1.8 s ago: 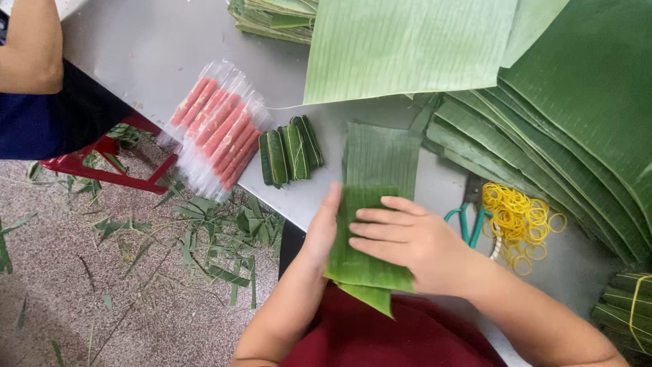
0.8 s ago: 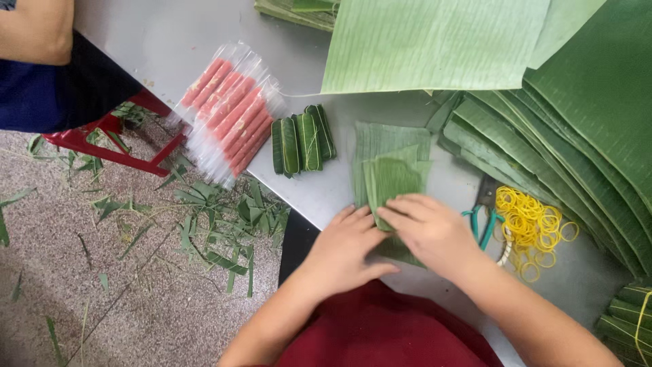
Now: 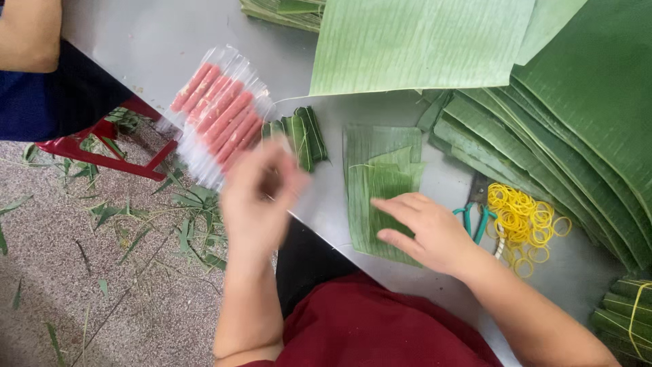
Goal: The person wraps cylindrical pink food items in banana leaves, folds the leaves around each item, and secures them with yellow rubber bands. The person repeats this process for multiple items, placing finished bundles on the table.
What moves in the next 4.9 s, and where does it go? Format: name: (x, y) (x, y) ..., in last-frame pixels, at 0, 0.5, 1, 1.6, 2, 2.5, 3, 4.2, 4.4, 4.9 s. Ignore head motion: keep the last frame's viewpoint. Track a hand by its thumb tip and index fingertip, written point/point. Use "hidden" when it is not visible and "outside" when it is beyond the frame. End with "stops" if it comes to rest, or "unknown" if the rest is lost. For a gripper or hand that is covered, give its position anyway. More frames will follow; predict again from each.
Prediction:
folded banana leaf strips: (389, 189) (388, 195) (391, 194) (390, 186) (387, 184) (388, 206) (387, 217) (383, 214) (390, 232) (382, 232)
pink sausage in plastic wrap: (283, 158) (386, 209) (391, 212) (373, 197) (362, 187) hidden hidden hidden hidden hidden
left hand: (301, 184)/(289, 157) (358, 209)/(352, 212) (378, 245)/(378, 213) (388, 214)/(389, 198) (386, 262)/(387, 246) (375, 209)/(373, 202) (378, 233)/(375, 217) (387, 228)/(382, 194) (397, 246)/(398, 215) (391, 252)/(393, 218)
right hand: (382, 237)/(377, 204) (413, 210)/(419, 223) (409, 242)/(405, 217) (402, 214)/(402, 195) (403, 211)/(395, 191) (396, 219)/(399, 197) (394, 232)/(393, 211) (410, 218)/(399, 178) (411, 222)/(389, 187) (423, 227)/(417, 217)

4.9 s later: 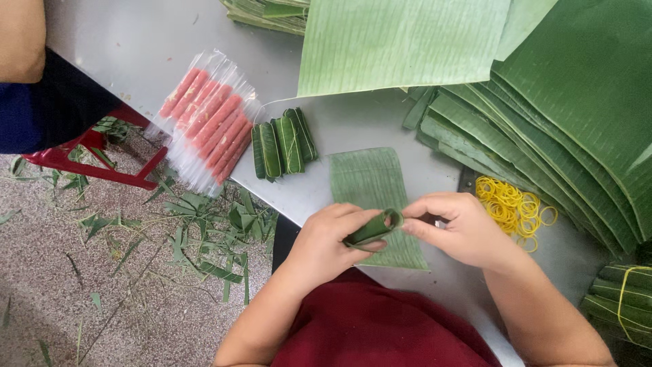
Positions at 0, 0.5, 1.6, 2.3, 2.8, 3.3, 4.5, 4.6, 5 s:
folded banana leaf strips: (373, 228) (381, 213) (395, 233) (399, 242) (398, 231) (416, 250) (380, 220) (359, 208) (362, 217)
yellow rubber band: hidden hidden hidden hidden hidden hidden (383, 231) (372, 240) (366, 247)
left hand: (382, 248)/(382, 214) (391, 231)/(374, 192) (396, 267)/(390, 200) (387, 246)/(410, 217) (399, 270)/(388, 197) (416, 279)/(407, 212) (388, 258)/(369, 185) (381, 250)/(354, 173) (342, 228)/(364, 184)
right hand: (413, 221)/(408, 212) (357, 331)/(335, 271) (403, 252)/(391, 215) (392, 249)/(387, 236) (406, 221)/(403, 200) (420, 216)/(405, 213) (404, 267)/(402, 260) (390, 278)/(392, 271) (375, 277)/(378, 261)

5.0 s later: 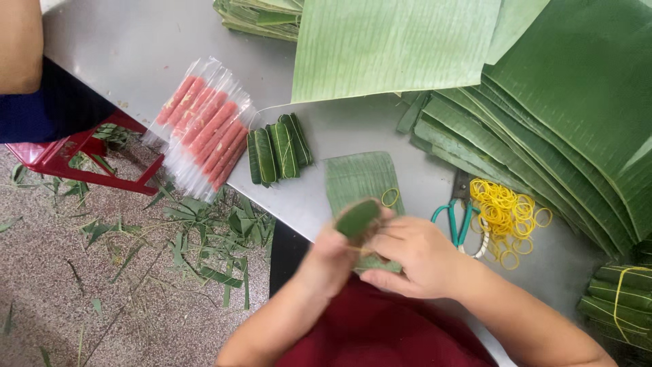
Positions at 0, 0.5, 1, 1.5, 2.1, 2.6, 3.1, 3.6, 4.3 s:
folded banana leaf strips: (358, 220) (372, 239) (387, 240) (327, 190) (274, 160) stops
large pale banana leaf sheet: (393, 44) (393, 44) (393, 44) (393, 44) (393, 44) (398, 41) (363, 128) (348, 159) (345, 150)
yellow rubber band: (363, 250) (399, 210) (401, 242) hidden hidden hidden hidden hidden hidden
left hand: (338, 231)/(360, 187) (396, 261)/(351, 199) (392, 284)/(386, 202) (340, 224)/(312, 164) (284, 180)/(282, 148) (357, 206)/(370, 195) (333, 159)/(340, 147) (288, 160)/(304, 141) (301, 169)/(304, 156)
right hand: (372, 280)/(374, 263) (395, 232)/(379, 195) (402, 229)/(382, 204) (396, 205)/(397, 190) (492, 183)/(499, 177) (376, 80)/(366, 90) (396, 190)/(384, 195) (403, 218)/(393, 221) (414, 208)/(393, 203)

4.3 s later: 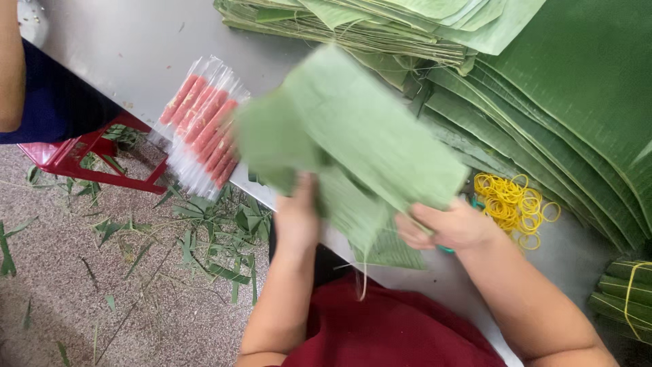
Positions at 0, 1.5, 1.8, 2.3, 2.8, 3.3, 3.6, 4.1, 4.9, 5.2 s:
large pale banana leaf sheet: (341, 148) (362, 175) (235, 185) (227, 184) (275, 151) (396, 245) (370, 261) (379, 245) (374, 202) (371, 203)
pink sausage in plastic wrap: hidden hidden hidden hidden hidden hidden hidden hidden (200, 90) (250, 119)
thin torn banana leaf strip: hidden (419, 163) (497, 137) (411, 195) (441, 232) hidden hidden hidden hidden hidden
left hand: (302, 168)/(306, 155) (347, 192)/(348, 186) (237, 183)/(253, 163) (236, 180)/(263, 167) (299, 174)/(305, 145) (356, 204)/(377, 201) (370, 212)/(384, 209) (378, 244)/(379, 234) (200, 95)/(189, 92) (266, 139)/(255, 130)
right hand: (416, 206)/(396, 201) (420, 206)/(399, 186) (463, 165)/(445, 166) (407, 208)/(424, 235) (378, 272)/(367, 238) (409, 243)/(377, 226) (386, 278)/(370, 245) (394, 230)/(390, 217) (378, 252)/(359, 234) (368, 251)/(363, 209)

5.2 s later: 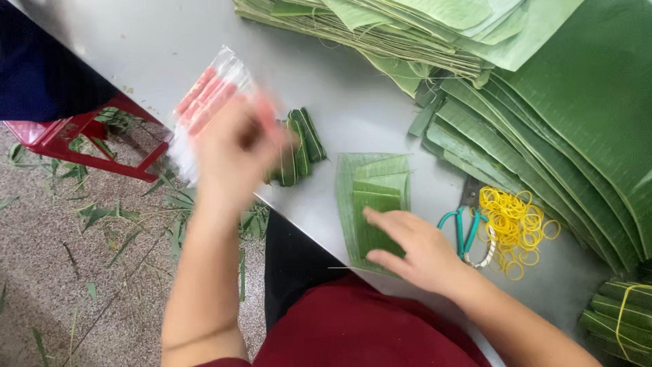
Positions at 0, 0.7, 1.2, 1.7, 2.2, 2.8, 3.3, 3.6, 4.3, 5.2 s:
large pale banana leaf sheet: (379, 207) (384, 210) (386, 201) (387, 192) (382, 210) (386, 205) (387, 224) (387, 223) hidden hidden
rectangular banana leaf piece: (346, 199) (346, 199) (346, 199) (346, 199) (346, 199) (378, 191) (378, 214) (379, 215) (376, 197) (376, 230)
pink sausage in plastic wrap: (267, 114) (382, 231) (374, 229) (366, 228) (358, 226) hidden hidden hidden hidden hidden
left hand: (282, 135)/(271, 125) (364, 232)/(353, 236) (379, 233)/(375, 219) (381, 221)/(379, 206) (375, 274)/(387, 259) (378, 219)/(374, 214) (374, 251)/(373, 243) (377, 253)/(376, 238) (371, 215)/(370, 185) (378, 233)/(377, 211)
right hand: (375, 255)/(371, 213) (403, 232)/(410, 231) (398, 236)/(395, 222) (399, 224)/(397, 205) (403, 242)/(391, 218) (392, 247)/(387, 222) (396, 265)/(390, 244) (394, 256)/(391, 235) (386, 216)/(381, 192) (390, 270)/(376, 232)

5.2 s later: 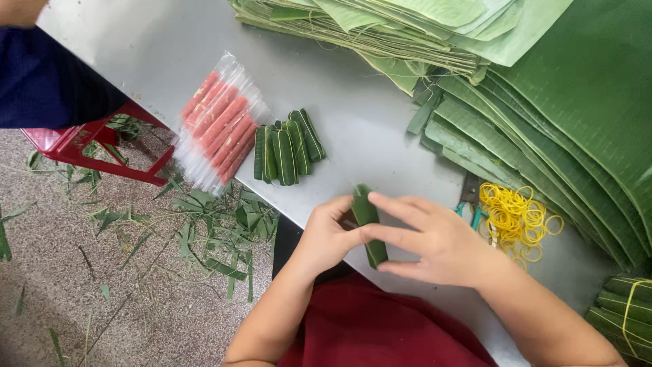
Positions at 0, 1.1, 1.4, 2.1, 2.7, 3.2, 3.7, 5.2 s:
rectangular banana leaf piece: (370, 226) (397, 228) (406, 235) (411, 246) (433, 259) (418, 249) (395, 254) (407, 228)
left hand: (375, 230)/(374, 208) (386, 247)/(398, 205) (388, 250)/(415, 224) (402, 275)/(410, 210) (431, 279)/(428, 224) (420, 286)/(404, 208) (391, 297)/(412, 216) (420, 263)/(396, 186)
right hand: (386, 266)/(370, 229) (387, 255)/(384, 232) (393, 258)/(392, 245) (418, 219)/(402, 221) (451, 227)/(429, 224) (512, 199)/(516, 194) (442, 233)/(437, 239) (409, 254)/(393, 219)

